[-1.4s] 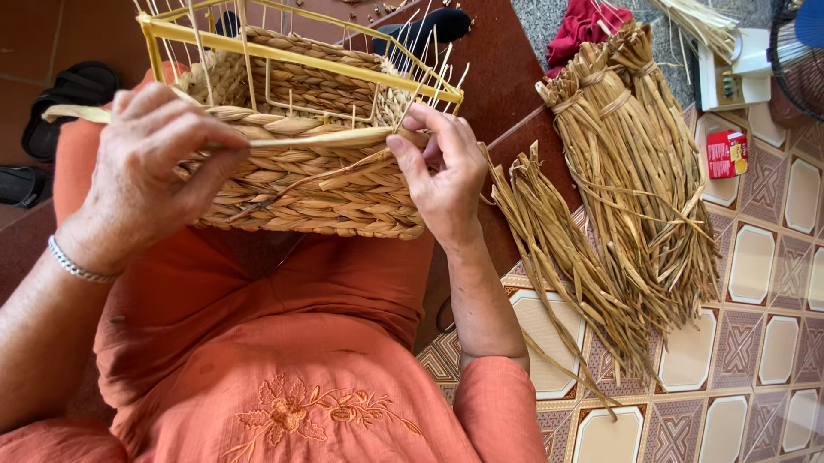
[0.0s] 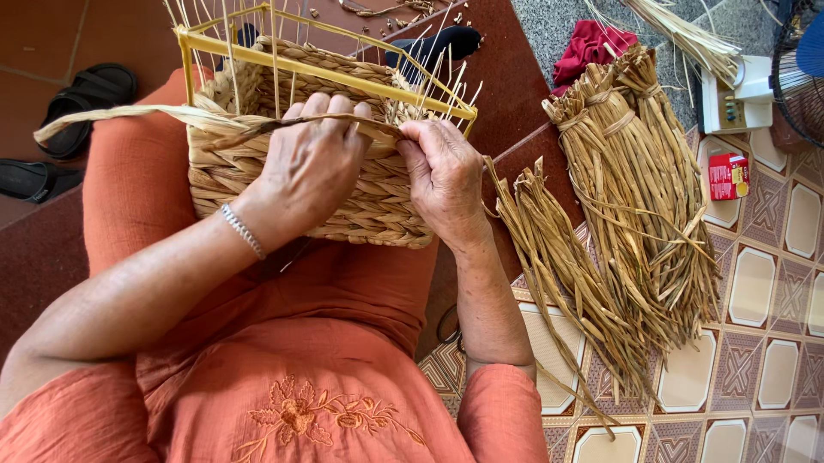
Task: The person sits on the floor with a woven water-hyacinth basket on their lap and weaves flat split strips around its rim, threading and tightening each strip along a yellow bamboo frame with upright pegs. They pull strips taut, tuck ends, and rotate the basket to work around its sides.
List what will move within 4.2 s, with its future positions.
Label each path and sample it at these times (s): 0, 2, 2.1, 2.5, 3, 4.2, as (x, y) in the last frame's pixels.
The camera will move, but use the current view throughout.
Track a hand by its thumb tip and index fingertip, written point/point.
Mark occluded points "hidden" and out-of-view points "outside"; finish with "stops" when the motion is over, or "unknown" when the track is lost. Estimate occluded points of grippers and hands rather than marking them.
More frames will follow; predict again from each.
pale flat water-hyacinth strip: (200, 117) hidden hidden (191, 144) (203, 154) (158, 120)
long tan water-hyacinth strip: hidden (536, 297) (528, 279) (378, 248) (48, 174) (166, 158)
right hand: (398, 138)/(401, 133) (521, 223)/(518, 225) (510, 227)/(508, 227) (397, 262)/(397, 257) (389, 150)/(396, 132) (386, 134)/(400, 124)

